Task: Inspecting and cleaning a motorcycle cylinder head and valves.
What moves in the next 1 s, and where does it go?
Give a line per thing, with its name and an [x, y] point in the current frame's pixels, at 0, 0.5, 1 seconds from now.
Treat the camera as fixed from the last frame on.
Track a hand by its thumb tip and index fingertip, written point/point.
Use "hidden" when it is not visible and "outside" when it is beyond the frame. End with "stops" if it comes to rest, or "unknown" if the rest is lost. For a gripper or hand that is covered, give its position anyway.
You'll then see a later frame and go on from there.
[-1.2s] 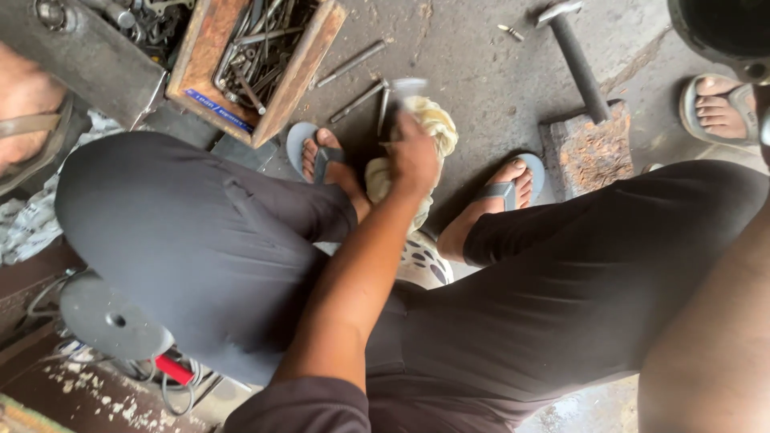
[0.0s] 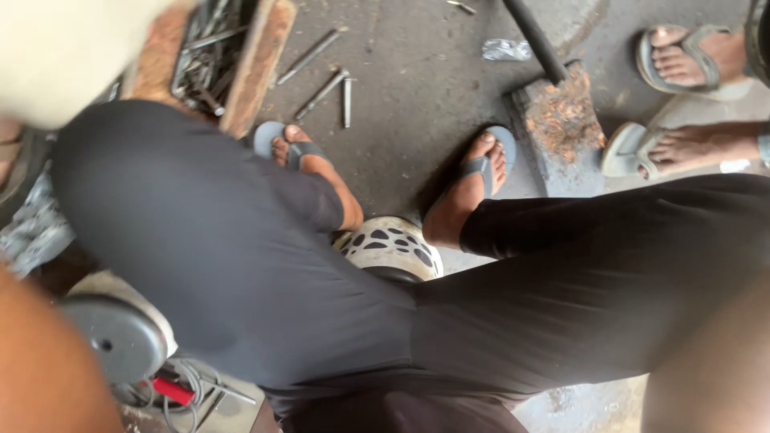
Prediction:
pale yellow cloth rag: [72, 51] [302, 273] [259, 194]
left hand: [300, 155]/[290, 132] [301, 256]/[301, 263] [301, 137]/[294, 139]

